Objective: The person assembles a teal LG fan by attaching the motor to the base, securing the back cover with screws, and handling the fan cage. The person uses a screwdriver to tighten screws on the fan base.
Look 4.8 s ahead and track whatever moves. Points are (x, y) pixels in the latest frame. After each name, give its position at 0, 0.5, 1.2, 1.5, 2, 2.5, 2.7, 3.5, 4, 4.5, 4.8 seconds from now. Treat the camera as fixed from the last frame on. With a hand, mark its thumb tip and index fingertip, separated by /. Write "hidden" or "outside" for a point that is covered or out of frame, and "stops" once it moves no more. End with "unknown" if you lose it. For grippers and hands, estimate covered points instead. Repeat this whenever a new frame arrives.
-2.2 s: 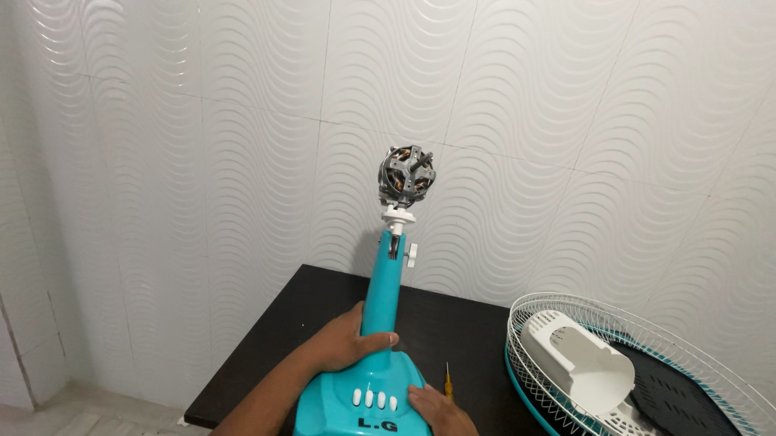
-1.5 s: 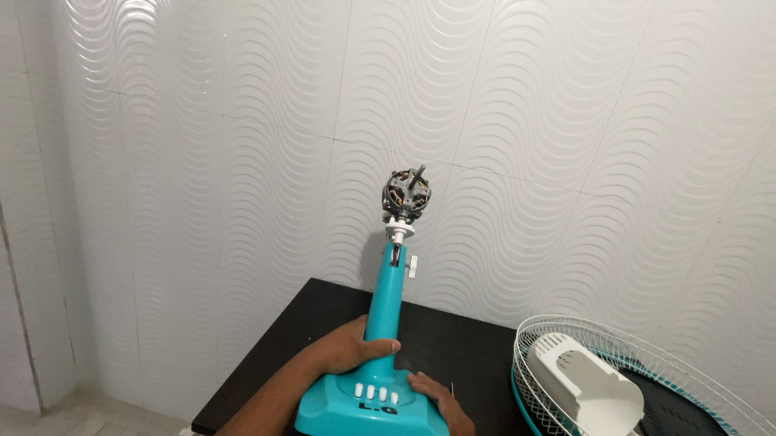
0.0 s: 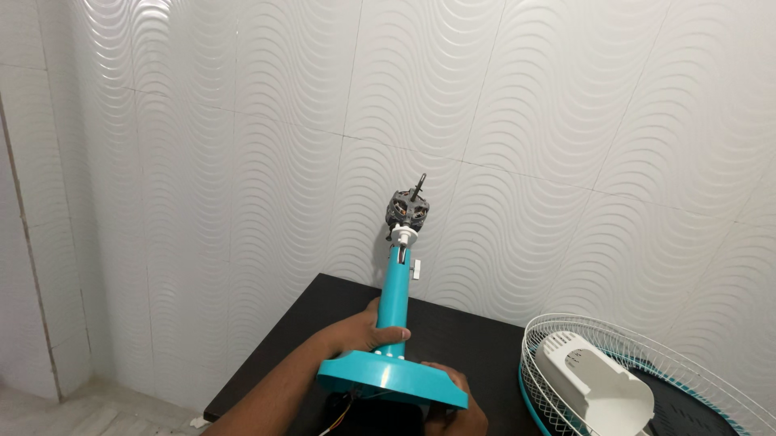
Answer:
teal fan body with motor: (392, 357) (389, 349) (386, 339) (384, 342) (384, 336) (386, 326) (417, 319) (429, 317) (426, 318) (416, 321) (409, 321)
left hand: (407, 336)/(387, 301) (403, 326)/(384, 312) (393, 321)/(384, 322) (391, 318)/(386, 323) (377, 321)/(383, 333) (306, 364)/(310, 361) (320, 389)/(317, 374) (361, 381)/(364, 384) (358, 380)/(371, 345) (355, 392)/(366, 353) (357, 399)/(363, 367)
right hand: (427, 389)/(433, 366) (439, 378)/(439, 366) (431, 359)/(435, 354) (426, 359)/(438, 338) (418, 363)/(438, 346) (408, 367)/(419, 364) (417, 367)/(423, 364) (425, 369)/(428, 362) (427, 375)/(435, 359) stops

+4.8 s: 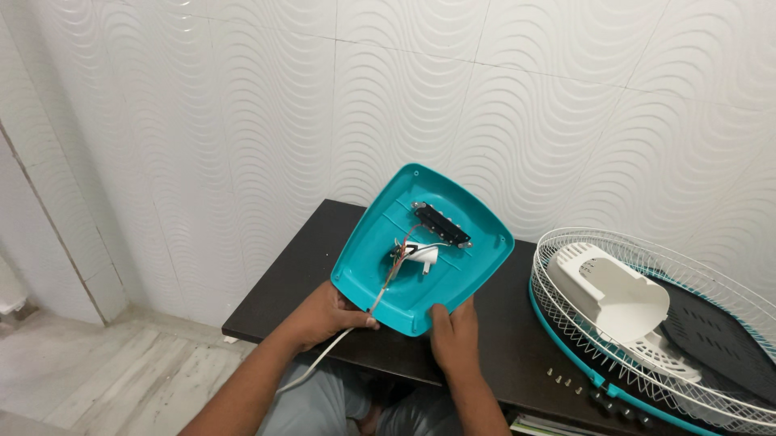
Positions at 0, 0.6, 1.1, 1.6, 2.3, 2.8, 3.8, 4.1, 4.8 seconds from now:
teal fan body with motor: (421, 249) (411, 249) (424, 265) (437, 284) (437, 282) (439, 284) (419, 277) (429, 247) (423, 243)
black base cover: (712, 338) (712, 338) (712, 338) (712, 338) (721, 333) (743, 324) (602, 307) (452, 314) (441, 296)
left hand: (371, 324)/(375, 296) (359, 314)/(365, 291) (363, 314)/(368, 290) (367, 304)/(371, 283) (369, 302)/(373, 283) (371, 306)/(374, 287) (365, 302)/(374, 288) (364, 303)/(372, 289) (372, 305)/(372, 270)
right hand: (438, 306)/(443, 285) (435, 308)/(437, 281) (432, 320)/(435, 318) (641, 301)/(630, 324) (669, 359)/(681, 349) (745, 330)/(763, 331) (754, 302)/(769, 304) (541, 266)/(547, 260) (516, 255)/(529, 251)

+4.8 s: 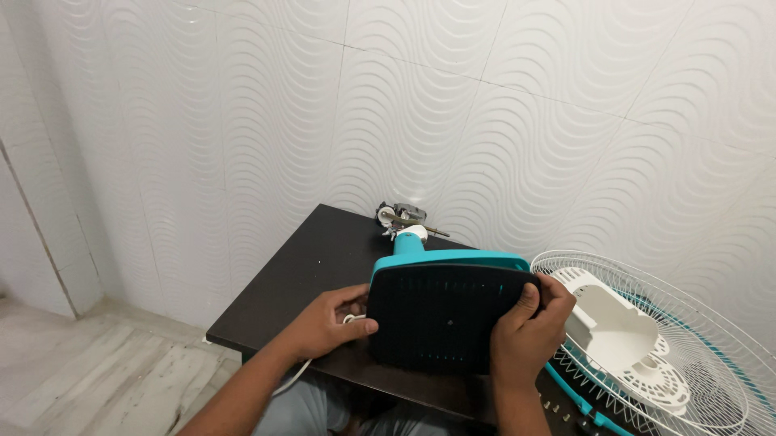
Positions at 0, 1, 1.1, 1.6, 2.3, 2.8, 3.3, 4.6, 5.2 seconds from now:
teal fan body with motor: (430, 262) (433, 262) (434, 263) (430, 262) (411, 259) (398, 259) (393, 262) (402, 277) (406, 280)
black base cover: (450, 320) (447, 314) (447, 316) (442, 316) (415, 295) (395, 289) (387, 292) (400, 300) (408, 304)
left hand: (376, 325)/(375, 285) (393, 315)/(375, 297) (392, 315)/(375, 295) (383, 305)/(369, 291) (385, 282)/(356, 236) (416, 240)/(409, 194) (371, 238)/(361, 207) (461, 274)/(462, 241) (466, 275)/(468, 244)
right hand: (530, 282)/(542, 279) (512, 285)/(533, 278) (512, 293)/(530, 288) (515, 298)/(510, 308) (458, 243)/(478, 263) (422, 235)/(453, 247) (431, 280)/(421, 294) (436, 286)/(429, 286) (439, 291)/(435, 285)

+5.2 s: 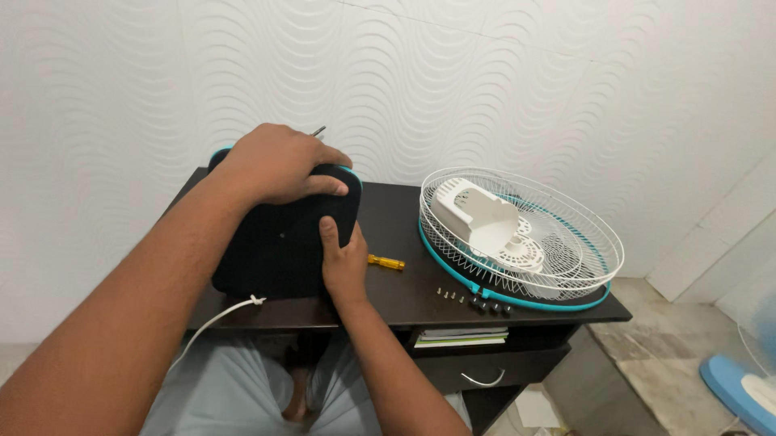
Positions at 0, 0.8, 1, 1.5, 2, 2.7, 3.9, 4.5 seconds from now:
teal fan body with motor: (289, 218) (283, 224) (283, 222) (284, 222) (283, 225) (266, 226) stops
black base cover: (285, 235) (282, 238) (282, 237) (281, 237) (280, 238) (266, 243) stops
black rubber foot with screw: (507, 310) (507, 310) (507, 310) (509, 307) (528, 300) (353, 207) (330, 187) (328, 186)
left hand: (342, 196)/(340, 168) (342, 195)/(338, 165) (341, 194)/(337, 164) (340, 194)/(337, 164) (336, 194)/(335, 166) (322, 194)/(322, 167) (317, 199)/(330, 171) (322, 202)/(327, 173)
right hand: (323, 219)/(324, 218) (535, 307)/(540, 299) (520, 314)/(524, 297) (508, 311)/(513, 298) (520, 305)/(529, 298) (360, 213)/(358, 204) (333, 196)/(349, 180) (331, 191)/(330, 176)

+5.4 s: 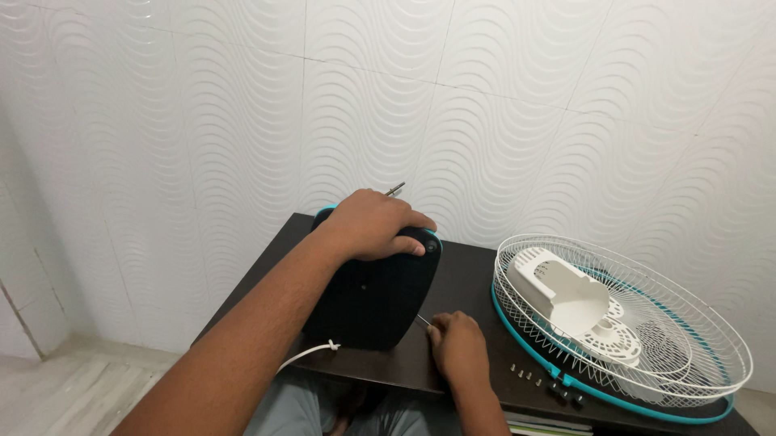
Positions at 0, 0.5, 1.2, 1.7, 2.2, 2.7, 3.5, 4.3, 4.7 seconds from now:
yellow screwdriver: (432, 326) (466, 281) (453, 280) (446, 274) (455, 276) (457, 271) (463, 282) (460, 284) (453, 281)
right hand: (432, 323)/(435, 316) (463, 290)/(465, 262) (451, 288)/(445, 264) (443, 279)/(442, 260) (441, 277)/(454, 266) (444, 269)/(457, 262) (441, 269)/(457, 267) (441, 282)/(455, 272) (432, 280)/(449, 272)

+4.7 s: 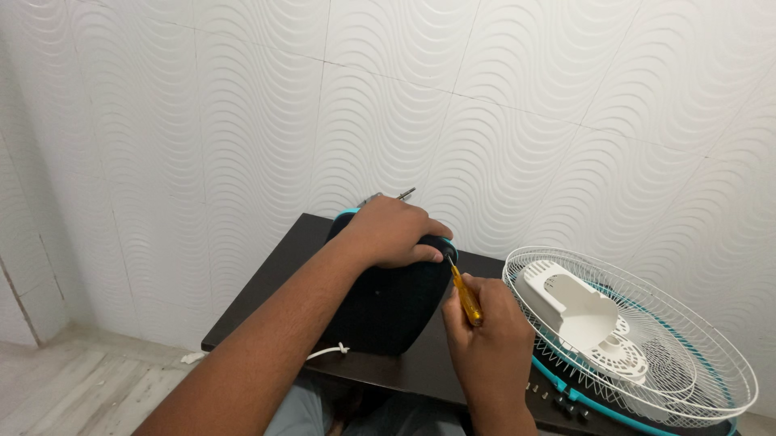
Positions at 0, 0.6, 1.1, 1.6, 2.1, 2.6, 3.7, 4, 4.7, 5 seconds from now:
right hand: (450, 290)/(468, 283) (445, 296)/(460, 280) (457, 281)/(470, 293) (450, 294)/(465, 283) (460, 300)/(484, 294) (460, 292)/(482, 280) (463, 294)/(479, 291) (471, 289)/(484, 298) (471, 286)/(483, 293) (464, 291)/(473, 280)

